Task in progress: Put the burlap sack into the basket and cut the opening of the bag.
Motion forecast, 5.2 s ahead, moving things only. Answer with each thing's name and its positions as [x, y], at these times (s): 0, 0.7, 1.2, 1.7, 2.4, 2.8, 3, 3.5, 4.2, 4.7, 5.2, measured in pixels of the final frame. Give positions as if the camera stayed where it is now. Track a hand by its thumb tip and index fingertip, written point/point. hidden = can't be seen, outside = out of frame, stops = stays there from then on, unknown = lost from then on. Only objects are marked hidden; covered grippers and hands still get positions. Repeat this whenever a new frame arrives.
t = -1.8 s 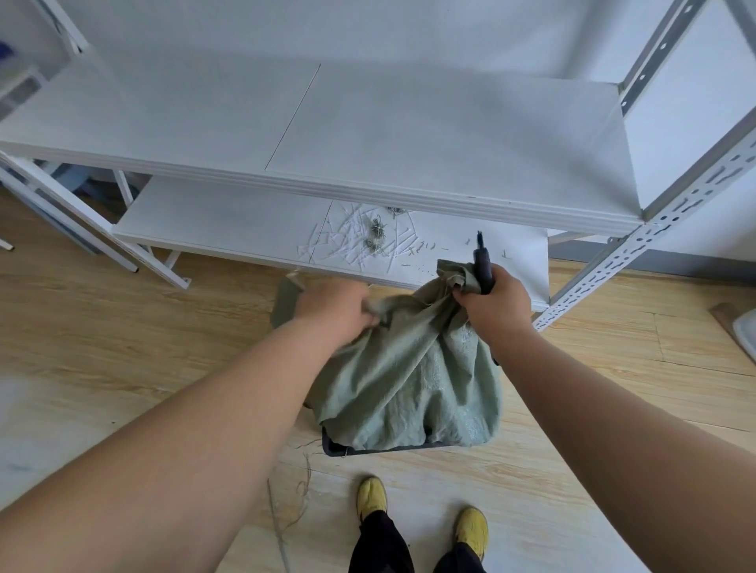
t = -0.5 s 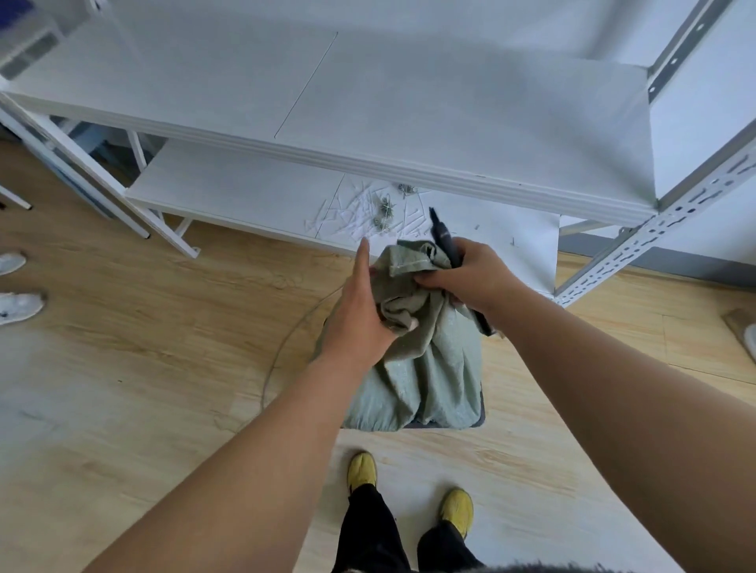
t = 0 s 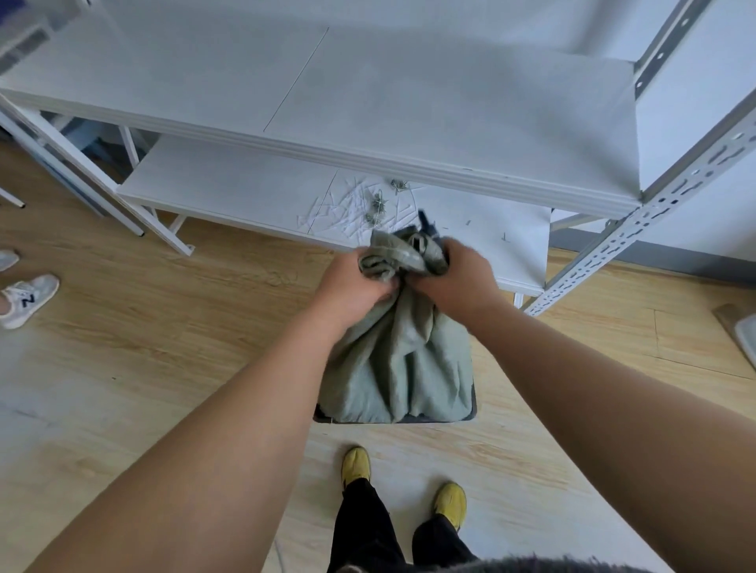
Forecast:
green woven sack: [399, 337] [409, 325] [418, 312] [402, 316] [400, 287] [379, 251] [382, 237] [373, 259] [378, 245] [373, 231] [369, 223]
black utility knife: [430, 232] [453, 200] [460, 241] [435, 273] [449, 254] [447, 243] [436, 243] [434, 241] [435, 249] [431, 236] [426, 222]
left hand: [400, 281]/[397, 261] [407, 246]/[398, 224] [423, 273]/[414, 259] [408, 250]/[403, 255] [428, 304]/[404, 265] [373, 231]/[368, 229] [377, 212]/[373, 210] [358, 218]/[358, 226] [388, 273]/[379, 263] [377, 252]/[381, 251] [376, 240]/[378, 241]
right hand: [405, 276]/[421, 255] [423, 231]/[432, 219] [404, 227]/[410, 225] [390, 297]/[415, 278] [399, 235]/[416, 245] [409, 219]/[412, 228] [400, 220]/[405, 239] [390, 211]/[401, 221] [394, 234]/[415, 245] [389, 216]/[407, 230] [383, 200]/[404, 215]

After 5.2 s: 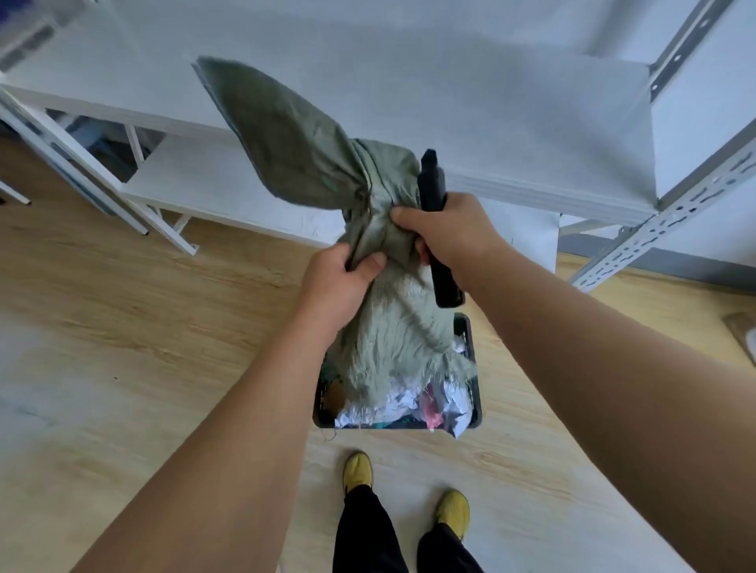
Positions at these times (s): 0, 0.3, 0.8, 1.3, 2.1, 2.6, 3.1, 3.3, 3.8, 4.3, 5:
green woven sack: [378, 230] [374, 240] [352, 232] [354, 214] [353, 202] [369, 264] [330, 249] [335, 233] [351, 254] [339, 258] [362, 254]
black utility knife: [438, 230] [433, 229] [434, 259] [438, 224] [421, 189] [420, 219] [417, 276] [421, 246] [421, 239] [405, 237] [442, 211]
left hand: [385, 247]/[386, 249] [375, 254]/[378, 258] [385, 235]/[380, 234] [372, 244]/[357, 269] [352, 211]/[343, 233] [392, 305]/[374, 285] [372, 248]/[361, 252] [374, 215]/[367, 217] [379, 216]/[366, 220] [380, 279]/[368, 279] [376, 201]/[373, 201]
right hand: [393, 207]/[415, 223] [385, 212]/[406, 231] [402, 261]/[409, 263] [402, 223]/[418, 226] [376, 183]/[399, 192] [368, 220]/[396, 227] [373, 284]/[396, 275] [376, 244]/[394, 243] [381, 233]/[406, 238] [355, 237]/[375, 234] [402, 216]/[431, 217]

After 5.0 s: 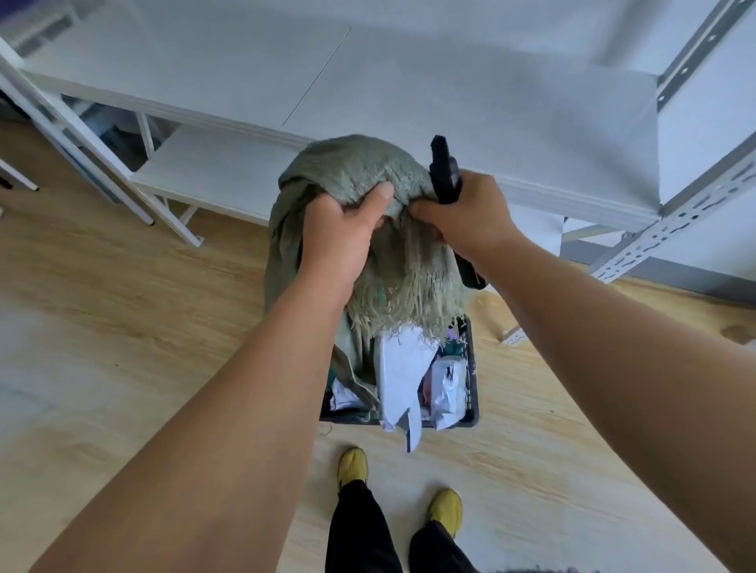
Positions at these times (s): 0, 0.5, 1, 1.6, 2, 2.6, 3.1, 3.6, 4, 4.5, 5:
green woven sack: [372, 242] [362, 256] [347, 241] [215, 277] [71, 365] hidden hidden hidden hidden hidden hidden
black utility knife: [451, 203] [445, 210] [420, 179] [336, 146] [316, 152] outside outside outside [130, 326] [167, 375] [129, 423]
white mailer package with black strip: hidden hidden hidden [343, 342] [343, 342] [343, 342] [250, 353] [190, 411] [155, 503] [190, 467] [229, 445]
smooth white mailer package: [404, 372] [397, 408] [381, 480] stops
left hand: [388, 190]/[385, 190] [377, 199]/[374, 197] [338, 159]/[328, 161] [191, 134]/[186, 149] [170, 149]/[165, 142] outside outside outside outside unknown
right hand: [412, 208]/[441, 209] [405, 205]/[431, 203] [373, 180]/[405, 178] [269, 153]/[310, 138] [242, 144]/[266, 135] outside outside outside [23, 310]/[86, 276] [125, 386]/[123, 327] [41, 435]/[80, 425]

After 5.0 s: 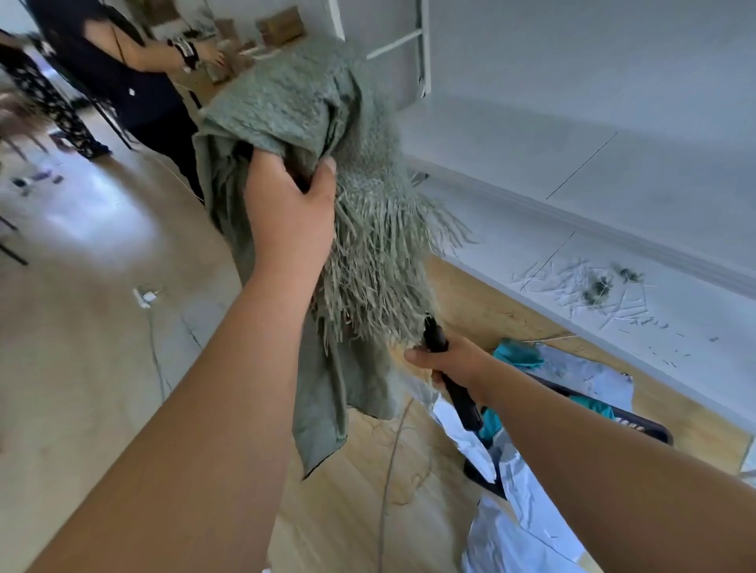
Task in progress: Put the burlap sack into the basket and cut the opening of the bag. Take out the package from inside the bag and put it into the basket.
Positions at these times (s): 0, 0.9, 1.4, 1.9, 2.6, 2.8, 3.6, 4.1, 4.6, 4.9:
green woven sack: [343, 225] [389, 345] [365, 309] [340, 269] [298, 368] [297, 365] [388, 465] stops
black utility knife: [451, 372] [381, 284] [471, 404] [422, 358] [473, 361] [463, 361] [434, 368] [436, 368] [507, 376] [557, 379]
white mailer package with black strip: [458, 431] [396, 463] [394, 441] [391, 419] [461, 417] [454, 427] [417, 421] [391, 460] [453, 434] [491, 388]
left hand: [330, 153]/[297, 129] [372, 348]/[357, 359] unknown
right hand: [405, 357]/[418, 361] [340, 268]/[336, 271] [439, 396]/[444, 384] [409, 366]/[418, 370] [472, 371]/[469, 368] [465, 375]/[458, 368] [413, 380]/[408, 366] [414, 381]/[417, 375] [477, 357]/[480, 353] [532, 357]/[532, 352]

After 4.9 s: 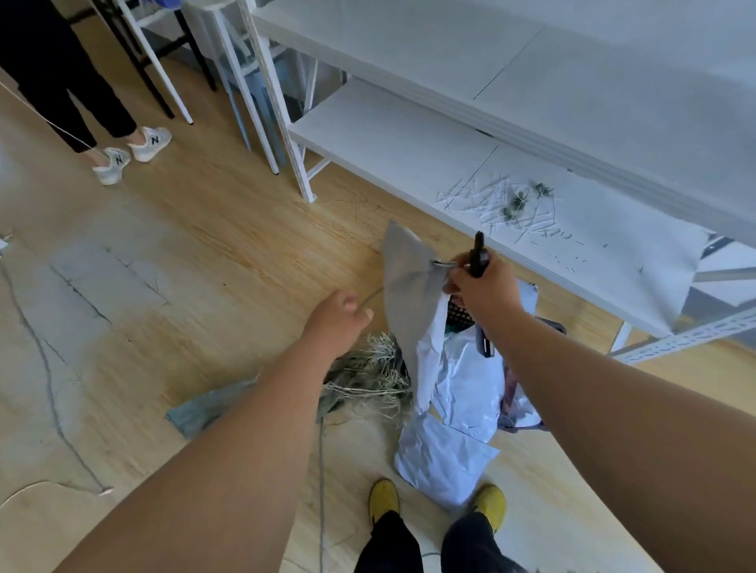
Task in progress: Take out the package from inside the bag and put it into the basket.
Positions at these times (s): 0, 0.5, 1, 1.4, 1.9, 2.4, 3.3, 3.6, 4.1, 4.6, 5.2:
black utility knife: [481, 289] [570, 279] [586, 320] [518, 354] [513, 335] [484, 330] [443, 341] [442, 328] [468, 334] [467, 339] [485, 335]
white mailer package with black strip: [416, 307] [577, 333] [543, 335] [498, 336] [491, 345] [492, 362] [497, 347] [497, 347] [497, 347] [487, 345] [467, 340]
crumpled white mailer package: [469, 384] [469, 384] [469, 384] [469, 384] [469, 384] [469, 384] [458, 385] [461, 381] [458, 359] [463, 365] [472, 371]
left hand: [369, 308]/[358, 291] [470, 338]/[455, 323] [503, 367]/[494, 340] [485, 378]/[482, 348] [478, 365]/[470, 334] [438, 341]/[432, 332] [406, 346]/[401, 339] [452, 386]/[439, 385] [458, 363]/[434, 331] [459, 368]/[447, 336] [447, 333]/[448, 323]
right hand: [456, 270]/[456, 265] [556, 288]/[550, 284] [576, 325]/[574, 313] [515, 356]/[505, 341] [511, 345]/[504, 342] [490, 339]/[483, 329] [449, 347]/[440, 329] [447, 335]/[446, 325] [472, 345]/[474, 336] [475, 348]/[467, 345] [493, 336]/[479, 336]

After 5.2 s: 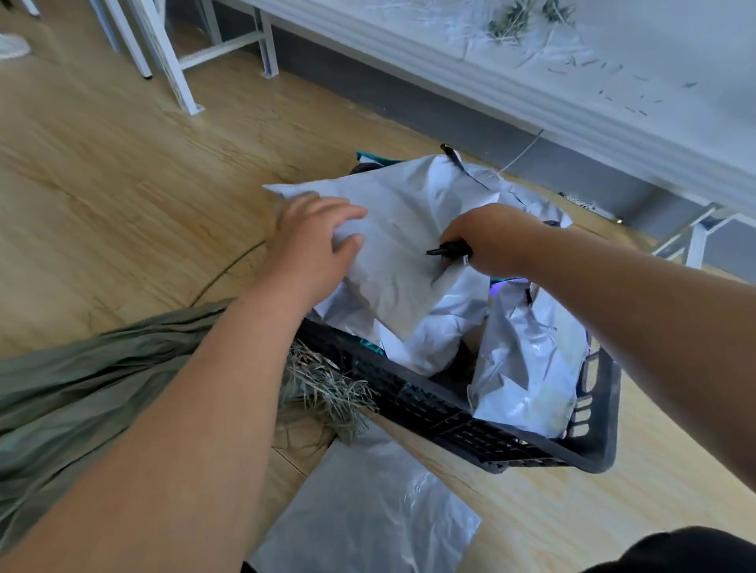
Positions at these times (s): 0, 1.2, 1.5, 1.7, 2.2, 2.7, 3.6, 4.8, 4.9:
black utility knife: [455, 249] [433, 247] [316, 351] [348, 440] [351, 437] [344, 424] [434, 125] [477, 209] [482, 193]
white mailer package with black strip: [408, 230] [424, 265] [425, 278] [425, 278] [425, 278] [425, 278] [425, 278] hidden hidden
smooth white mailer package: [366, 508] [366, 508] [366, 508] [366, 508] [356, 548] [293, 520] [306, 136] [428, 272] [432, 271]
left hand: [359, 230]/[364, 210] [377, 301]/[365, 276] [316, 395]/[303, 407] [329, 488]/[317, 466] [341, 509]/[298, 452] [230, 470]/[227, 462] outside [381, 238]/[353, 189] [427, 280]/[406, 190]
right hand: [473, 246]/[439, 254] [433, 258]/[414, 222] [336, 376]/[342, 383] [371, 465]/[370, 472] [368, 456]/[363, 452] [361, 443]/[356, 442] [418, 105]/[409, 95] [469, 213]/[450, 161] [482, 201]/[456, 141]

